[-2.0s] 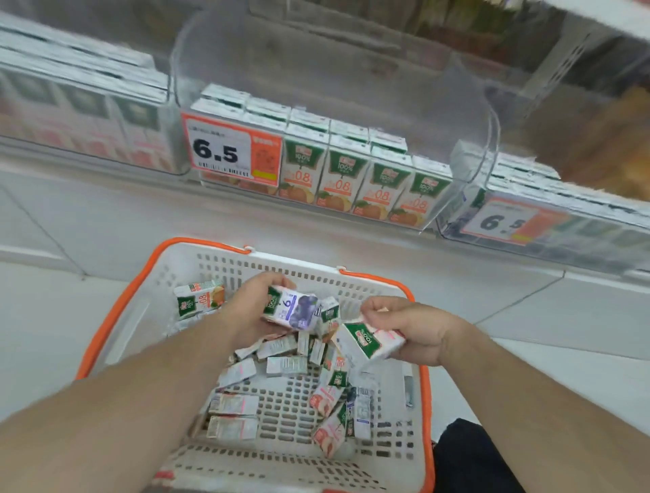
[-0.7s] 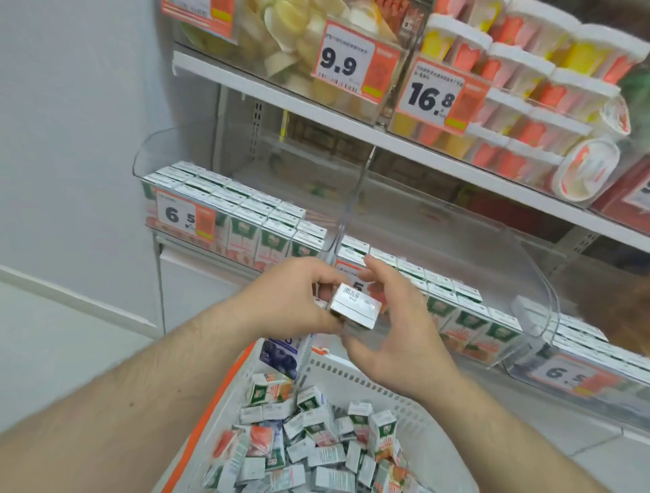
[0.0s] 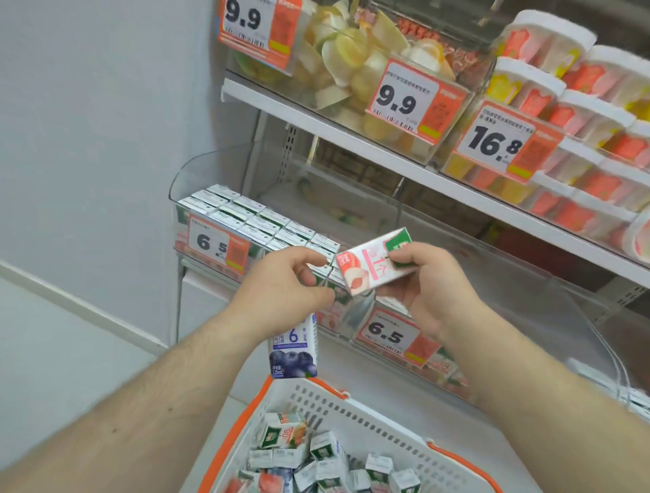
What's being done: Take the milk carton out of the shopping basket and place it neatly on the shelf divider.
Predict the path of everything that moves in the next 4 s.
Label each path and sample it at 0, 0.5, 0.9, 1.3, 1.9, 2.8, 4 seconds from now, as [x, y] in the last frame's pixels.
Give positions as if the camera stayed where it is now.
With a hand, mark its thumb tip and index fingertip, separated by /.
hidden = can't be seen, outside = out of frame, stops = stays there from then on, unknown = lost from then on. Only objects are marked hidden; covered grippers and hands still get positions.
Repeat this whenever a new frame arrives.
pink peach drink carton: [376, 261] [358, 241] [347, 255] [348, 256] [395, 280] hidden hidden
purple grape drink carton: [294, 348] [308, 340] [312, 338] [322, 337] [436, 398] outside outside
left hand: [329, 288]/[328, 260] [335, 274]/[321, 264] [335, 272]/[318, 268] [335, 262]/[318, 252] [450, 320]/[456, 324] outside [619, 441]/[633, 423]
right hand: [386, 259]/[378, 258] [359, 243]/[368, 238] [361, 253]/[356, 250] [354, 243]/[355, 250] [405, 423]/[414, 376] outside outside

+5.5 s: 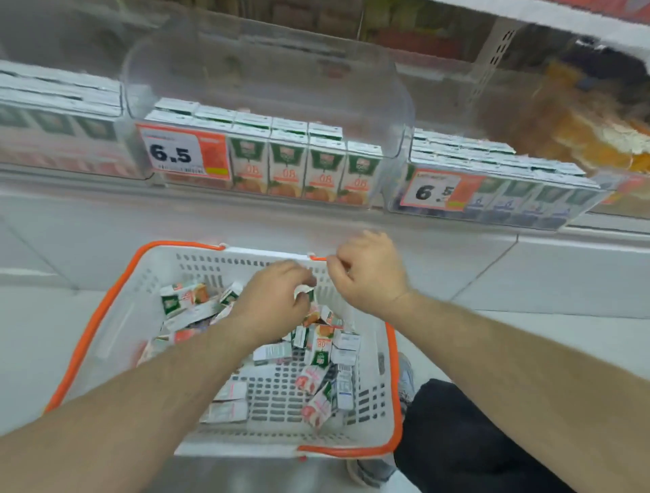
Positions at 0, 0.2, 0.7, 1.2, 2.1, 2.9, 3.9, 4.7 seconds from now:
pink peach drink carton: [319, 407] [319, 407] [319, 407] [327, 401] [276, 313] [313, 345] [436, 183] [379, 204]
purple grape drink carton: [344, 386] [344, 386] [341, 392] [339, 397] [333, 300] [367, 266] [514, 121] [520, 139]
left hand: [303, 290]/[314, 281] [273, 335]/[283, 330] [267, 386]/[272, 387] [341, 415]/[325, 412] [278, 300]/[286, 290] [361, 296]/[362, 298] [460, 180]/[456, 114] [444, 202]/[469, 152]
right hand: [332, 254]/[346, 276] [308, 339]/[321, 345] [341, 395]/[339, 374] [361, 410]/[327, 371] [341, 293]/[323, 288] [382, 267]/[339, 229] [466, 141]/[515, 83] [511, 143]/[512, 145]

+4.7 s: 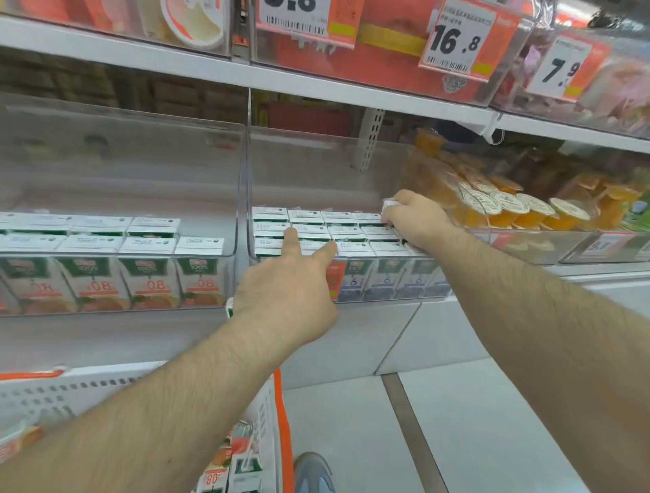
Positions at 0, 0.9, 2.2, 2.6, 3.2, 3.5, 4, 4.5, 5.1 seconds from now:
pink peach drink carton: [231, 307] [302, 296] outside outside outside outside outside outside outside
left hand: [309, 294]/[331, 233] [320, 291]/[330, 218] outside outside outside outside outside outside outside
right hand: [384, 214]/[388, 213] [373, 162]/[378, 209] outside outside outside outside outside outside outside

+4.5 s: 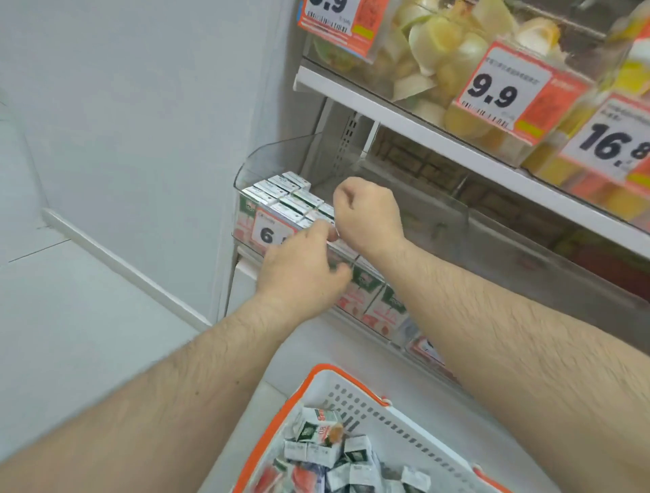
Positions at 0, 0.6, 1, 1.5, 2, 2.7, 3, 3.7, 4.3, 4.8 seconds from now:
pink peach drink carton: [364, 478] [364, 478] [364, 478] [364, 478] outside [484, 454] [501, 428] [403, 256] [355, 182] [317, 190]
purple grape drink carton: [359, 449] [359, 449] [359, 449] [359, 449] [373, 432] [406, 395] [376, 373] [334, 330] hidden hidden
left hand: [345, 261]/[337, 237] [371, 478]/[377, 448] outside outside/[372, 432] outside/[378, 482] [437, 385]/[449, 377] [432, 333]/[433, 363] [391, 281]/[391, 276] [328, 226]/[306, 217] [327, 228]/[307, 220]
right hand: [345, 193]/[338, 206] [426, 437]/[419, 459] outside outside outside/[372, 464] [469, 477]/[458, 444] [459, 446]/[489, 413] [428, 246]/[412, 249] [357, 176]/[362, 173] [316, 196]/[321, 202]

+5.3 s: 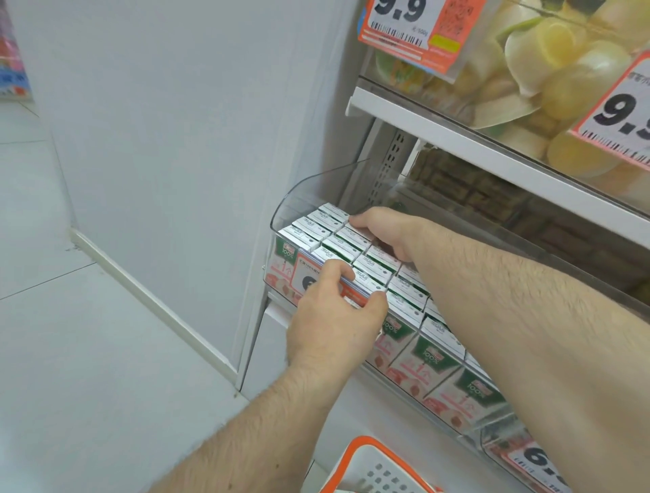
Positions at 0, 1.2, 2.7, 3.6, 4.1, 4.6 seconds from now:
purple grape drink carton: hidden [516, 486] outside hidden hidden hidden
left hand: [382, 285]/[361, 278] [501, 339]/[533, 397] outside outside outside outside
right hand: [347, 220]/[345, 243] [508, 488]/[529, 415] outside outside outside outside

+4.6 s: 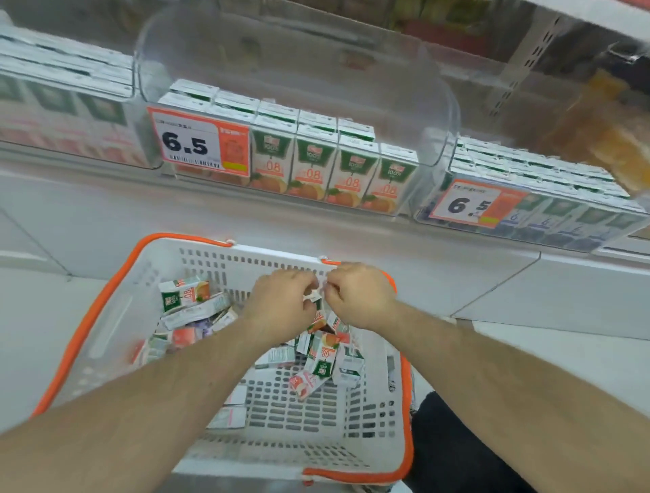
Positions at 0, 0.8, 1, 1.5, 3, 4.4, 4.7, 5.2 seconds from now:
orange pear drink carton: hidden [314, 314] [318, 315] [322, 310] [295, 209] [363, 115] [398, 80] [391, 142]
purple grape drink carton: hidden hidden hidden [266, 307] [183, 239] [297, 199] [283, 204] [287, 198]
left hand: [308, 296]/[317, 284] [263, 327]/[264, 310] [275, 323]/[270, 304] [265, 318]/[262, 303] [211, 224]/[250, 230] [302, 227]/[317, 189] [283, 235]/[282, 207] [293, 217]/[293, 191]
right hand: [326, 280]/[334, 294] [295, 322]/[322, 309] [304, 323]/[319, 311] [304, 323]/[316, 302] [300, 182]/[275, 169] [342, 131]/[376, 100] [377, 84]/[406, 68] [362, 124]/[378, 140]

